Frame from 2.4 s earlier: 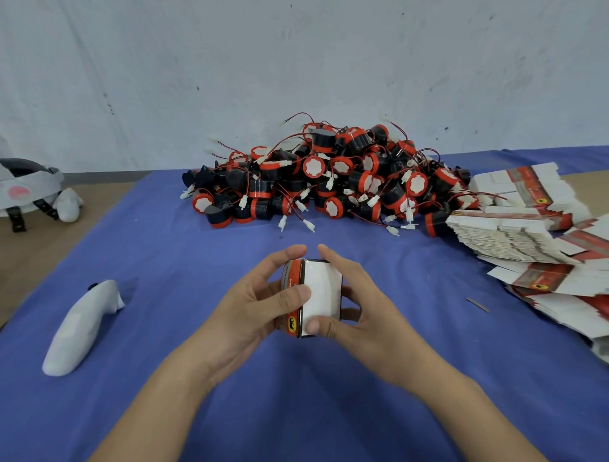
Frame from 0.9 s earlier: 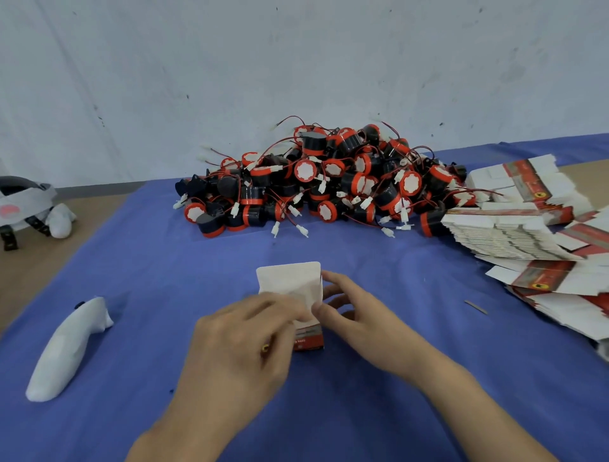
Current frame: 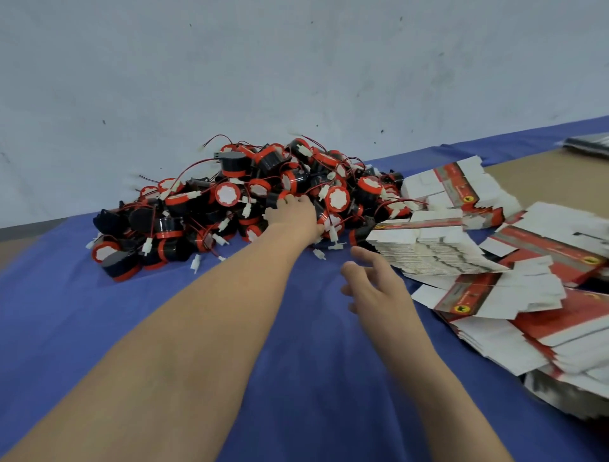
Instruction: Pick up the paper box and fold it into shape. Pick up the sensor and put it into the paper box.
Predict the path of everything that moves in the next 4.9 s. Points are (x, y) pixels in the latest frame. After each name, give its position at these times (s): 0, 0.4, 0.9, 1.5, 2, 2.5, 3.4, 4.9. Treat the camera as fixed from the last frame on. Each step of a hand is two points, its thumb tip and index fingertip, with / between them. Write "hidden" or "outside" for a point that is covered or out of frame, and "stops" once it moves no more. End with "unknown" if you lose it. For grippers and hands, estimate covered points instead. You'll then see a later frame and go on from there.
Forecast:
small red and white paper box: (183, 391) (185, 391) (185, 391) (185, 391) (185, 391) (185, 391) (185, 391) (209, 361)
round red and black wired sensor: hidden (300, 158) (99, 185) (168, 300) (136, 330) (165, 334) (118, 310) (191, 370)
left hand: (322, 226)/(297, 201) (302, 149)/(291, 184) (84, 203)/(113, 195) (111, 317)/(101, 281) (79, 321)/(110, 302) (83, 317)/(114, 310) (73, 318)/(108, 297) (161, 373)/(159, 376)
right hand: (351, 261)/(349, 243) (361, 263)/(358, 244) (287, 271)/(274, 263) (154, 335)/(179, 247) (125, 376)/(121, 306) (129, 368)/(134, 301) (152, 321)/(202, 242) (201, 410)/(224, 318)

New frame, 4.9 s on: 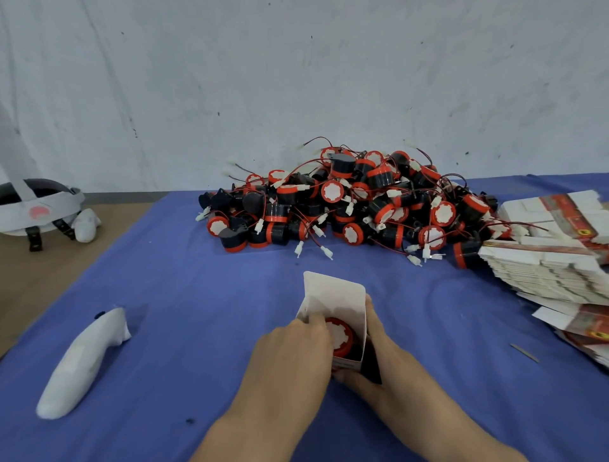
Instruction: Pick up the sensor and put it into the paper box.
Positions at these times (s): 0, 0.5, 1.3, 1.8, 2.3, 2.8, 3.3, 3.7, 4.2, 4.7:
small red and white paper box: (341, 333) (335, 341) (336, 346) (334, 349) (335, 350) (336, 351) (331, 352) (330, 348) (333, 357) (337, 364)
round red and black wired sensor: (337, 336) (334, 340) (334, 343) (333, 345) (335, 346) (334, 347) (331, 347) (331, 347) (331, 347) hidden
left hand: (310, 333)/(312, 335) (316, 354)/(321, 338) (294, 345)/(315, 336) (290, 375)/(316, 350) (309, 371)/(327, 342) (308, 358)/(316, 335) (288, 322)/(308, 305) (292, 306)/(318, 290) (312, 328)/(307, 310) (315, 374)/(331, 344)
right hand: (333, 374)/(356, 299) (330, 382)/(333, 354) (332, 373)/(344, 360) (334, 372)/(342, 357) (335, 373)/(341, 361) (335, 375)/(332, 351) (344, 356)/(355, 309) (346, 354)/(329, 328) (348, 358)/(351, 353) (350, 399)/(338, 354)

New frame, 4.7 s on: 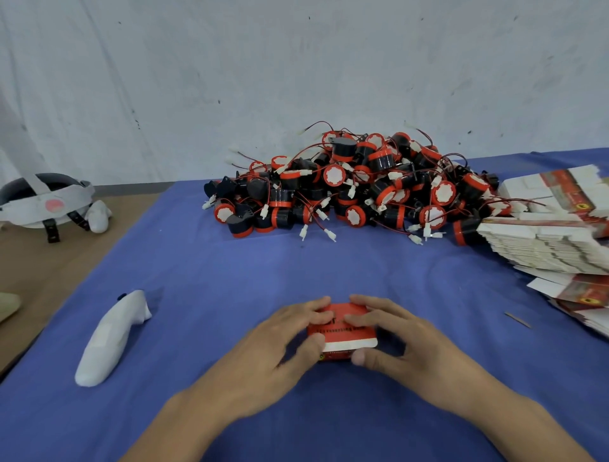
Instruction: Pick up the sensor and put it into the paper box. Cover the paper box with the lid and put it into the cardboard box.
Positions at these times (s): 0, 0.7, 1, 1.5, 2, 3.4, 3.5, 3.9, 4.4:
small red and white paper box: (342, 331) (343, 336) (341, 336) (348, 337) (345, 336) (346, 325) (347, 324) (345, 327) (382, 308)
left hand: (322, 341)/(336, 315) (333, 342)/(342, 312) (327, 340)/(345, 316) (329, 350)/(340, 319) (331, 352)/(345, 331) (336, 337)/(322, 290) (343, 336)/(331, 295) (337, 318)/(336, 300) (357, 295)/(363, 283)
right hand: (355, 361)/(342, 324) (359, 334)/(343, 312) (363, 338)/(345, 323) (371, 350)/(349, 324) (372, 352)/(361, 338) (358, 330)/(366, 284) (361, 323)/(361, 285) (356, 324)/(352, 301) (405, 289)/(399, 272)

